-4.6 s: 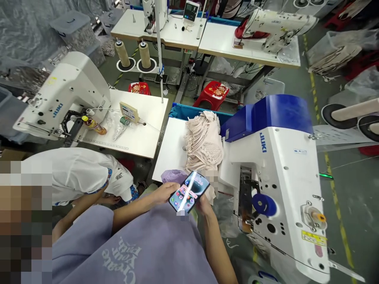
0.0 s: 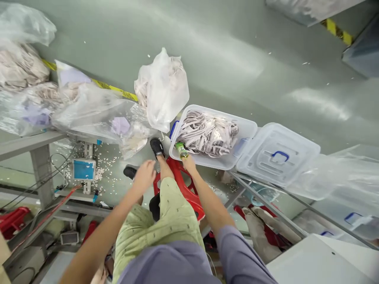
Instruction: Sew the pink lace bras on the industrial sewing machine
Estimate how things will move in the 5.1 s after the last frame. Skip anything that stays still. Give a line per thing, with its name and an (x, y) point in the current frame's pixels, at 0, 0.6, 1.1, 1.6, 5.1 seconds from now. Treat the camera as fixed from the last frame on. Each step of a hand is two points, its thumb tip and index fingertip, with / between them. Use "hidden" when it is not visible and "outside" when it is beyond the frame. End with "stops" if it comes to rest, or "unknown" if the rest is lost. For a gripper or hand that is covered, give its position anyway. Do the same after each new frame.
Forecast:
green tea bottle: (182, 150) outside hidden hidden hidden
lime green bottle cap: (178, 145) outside hidden hidden hidden
right hand: (181, 157)/(184, 156) outside unknown

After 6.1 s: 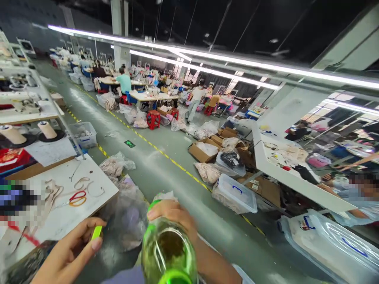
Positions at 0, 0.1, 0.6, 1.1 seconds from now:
green tea bottle: (150, 243) (146, 241) (126, 273) (125, 281)
lime green bottle cap: hidden (98, 241) (107, 279) hidden

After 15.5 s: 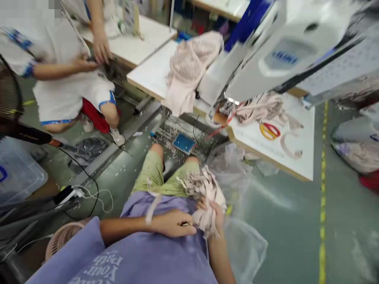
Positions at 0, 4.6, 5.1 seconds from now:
bundle of pale pink straps: (205, 197) (252, 111) (252, 111)
left hand: (199, 237)/(187, 232) (149, 158)/(152, 158) (153, 158)/(152, 157)
right hand: (211, 200)/(206, 207) (200, 164)/(197, 167) unknown

